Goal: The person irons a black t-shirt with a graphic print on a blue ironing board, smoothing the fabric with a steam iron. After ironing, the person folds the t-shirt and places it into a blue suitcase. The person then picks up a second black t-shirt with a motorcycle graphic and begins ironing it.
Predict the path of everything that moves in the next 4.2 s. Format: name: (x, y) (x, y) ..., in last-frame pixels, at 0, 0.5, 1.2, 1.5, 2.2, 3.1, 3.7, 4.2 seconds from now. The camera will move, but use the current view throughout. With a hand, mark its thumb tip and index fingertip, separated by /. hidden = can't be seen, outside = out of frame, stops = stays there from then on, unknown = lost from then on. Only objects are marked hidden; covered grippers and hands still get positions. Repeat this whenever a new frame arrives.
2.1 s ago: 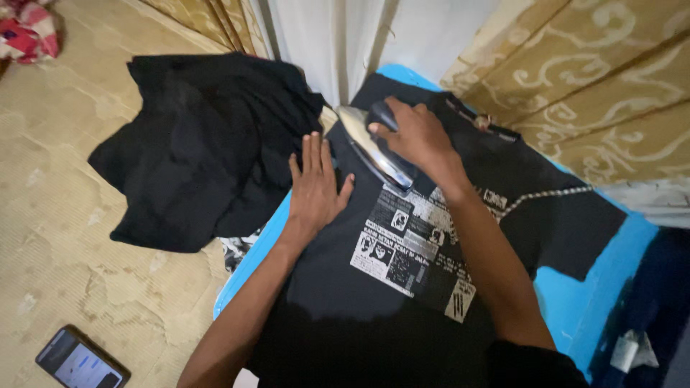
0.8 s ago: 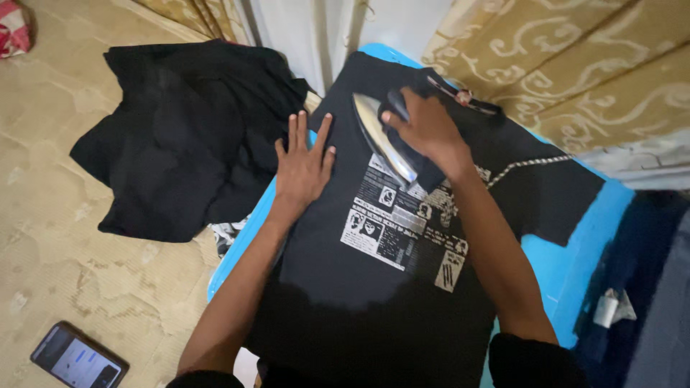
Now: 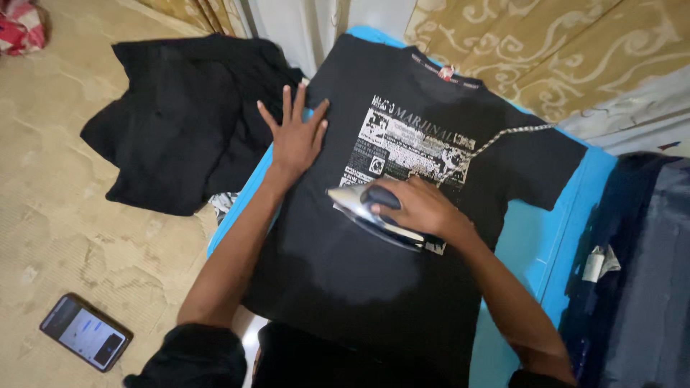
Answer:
silver and black clothes iron: (379, 213) (369, 279) (554, 260) (512, 209) (522, 154) (570, 190) (567, 190) (580, 188)
left hand: (323, 124)/(326, 103) (330, 141)/(337, 124) (443, 146)/(448, 117) (471, 149)/(483, 123) (471, 145)/(477, 120) (470, 146)/(478, 122) (493, 163)/(501, 137) (496, 163)/(506, 136)
right hand: (373, 210)/(369, 197) (362, 291)/(347, 267) (545, 242)/(562, 222) (514, 186)/(538, 171) (528, 132)/(551, 114) (581, 168)/(611, 153) (575, 169)/(609, 152) (592, 169)/(631, 155)

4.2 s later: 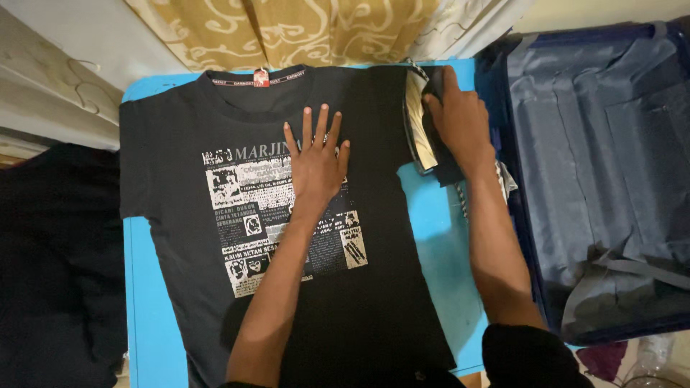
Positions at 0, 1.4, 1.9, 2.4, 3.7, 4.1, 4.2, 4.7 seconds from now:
silver and black clothes iron: (429, 121) (432, 121) (424, 138) (423, 138) (411, 200) (410, 206) (409, 208) (349, 250)
left hand: (346, 144)/(337, 114) (347, 145)/(337, 115) (346, 145)/(337, 114) (345, 144)/(337, 115) (328, 144)/(325, 121) (320, 144)/(328, 126) (309, 162)/(314, 142) (248, 309)/(234, 279)
right hand: (427, 99)/(449, 67) (427, 94)/(446, 70) (425, 119)/(440, 89) (424, 118)/(438, 86) (405, 187)/(415, 155) (403, 195)/(414, 160) (401, 198)/(411, 164) (341, 250)/(340, 222)

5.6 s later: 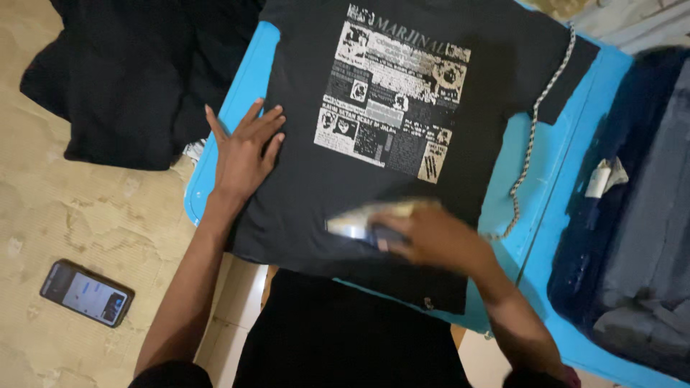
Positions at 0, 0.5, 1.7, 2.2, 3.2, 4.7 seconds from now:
silver and black clothes iron: (383, 226) (372, 151) (340, 102) (336, 123) (324, 182) (329, 148)
left hand: (279, 138)/(282, 122) (274, 131)/(277, 119) (277, 136)/(276, 127) (276, 132)/(277, 124) (287, 74)/(287, 61) (275, 176)/(260, 162)
right hand: (380, 251)/(365, 221) (371, 155)/(365, 123) (326, 93)/(331, 73) (326, 118)/(331, 102) (322, 199)/(317, 165) (321, 148)/(323, 128)

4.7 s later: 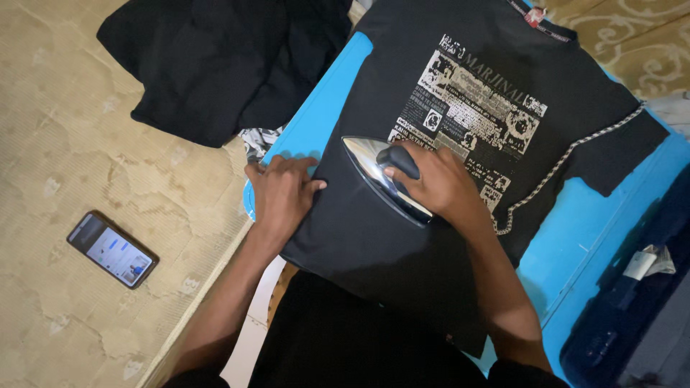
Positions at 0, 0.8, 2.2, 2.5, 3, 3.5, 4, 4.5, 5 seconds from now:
silver and black clothes iron: (391, 176) (392, 170) (396, 111) (397, 133) (366, 204) (393, 170) (367, 235) (411, 193) (393, 247)
left hand: (324, 185)/(314, 166) (318, 173)/(306, 179) (275, 193)/(268, 198) (339, 92)/(358, 76) (359, 99)/(364, 90) (360, 96)/(365, 87) (361, 92)/(365, 83) (361, 82)/(373, 70) (373, 72)/(382, 65)
right hand: (385, 174)/(391, 154) (388, 166)/(395, 144) (392, 94)/(407, 82) (390, 119)/(404, 101) (362, 210)/(361, 181) (387, 166)/(396, 143) (363, 255)/(361, 217) (406, 193)/(412, 169) (387, 277)/(381, 243)

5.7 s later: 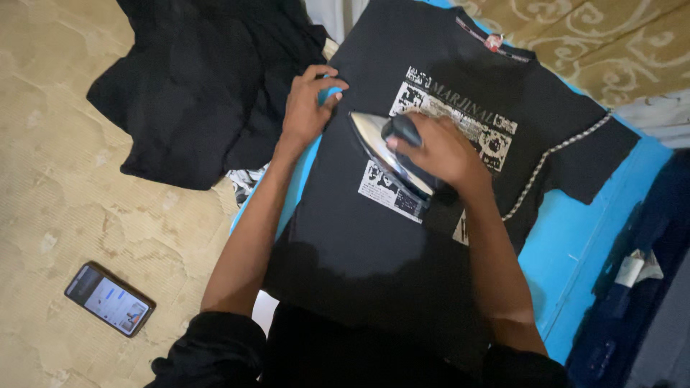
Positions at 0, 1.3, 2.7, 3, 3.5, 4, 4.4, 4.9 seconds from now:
silver and black clothes iron: (395, 152) (416, 79) (420, 38) (411, 37) (411, 31) (425, 46) (420, 47) (421, 128)
left hand: (339, 99)/(346, 87) (333, 101)/(347, 66) (336, 98)/(343, 71) (332, 107)/(342, 78) (334, 106)/(338, 83) (335, 106)/(339, 84) (335, 106)/(339, 85) (337, 103)/(344, 82)
right hand: (390, 144)/(395, 133) (411, 60)/(426, 44) (414, 11)/outside (409, 15)/outside (402, 3)/outside (417, 20)/outside (414, 18)/outside (416, 118)/(424, 86)

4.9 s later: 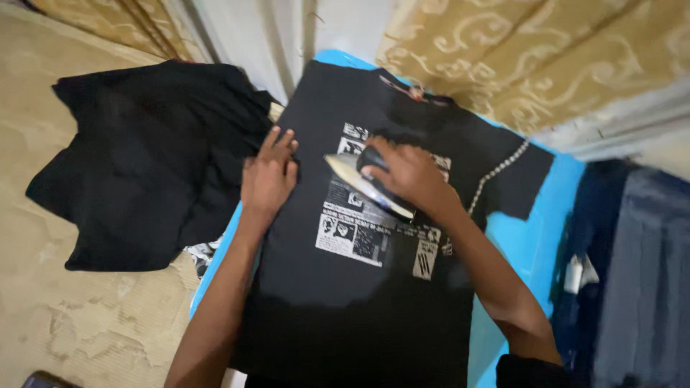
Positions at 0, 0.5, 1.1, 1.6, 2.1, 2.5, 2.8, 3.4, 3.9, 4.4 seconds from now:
silver and black clothes iron: (372, 181) (416, 283) (514, 244) (489, 179) (479, 186) (474, 204) (484, 184) (460, 210) (469, 217) (454, 231)
left hand: (291, 165)/(295, 145) (295, 163)/(294, 148) (423, 201)/(413, 169) (422, 200)/(416, 168) (418, 199)/(413, 167) (418, 197)/(412, 167) stops
right hand: (366, 172)/(368, 144) (406, 284)/(405, 260) (514, 230)/(532, 211) (492, 154)/(515, 141) (485, 161)/(502, 145) (482, 182)/(494, 176) (490, 158)/(516, 140) (467, 187)/(482, 175) (477, 197)/(493, 184) (462, 208)/(476, 193)

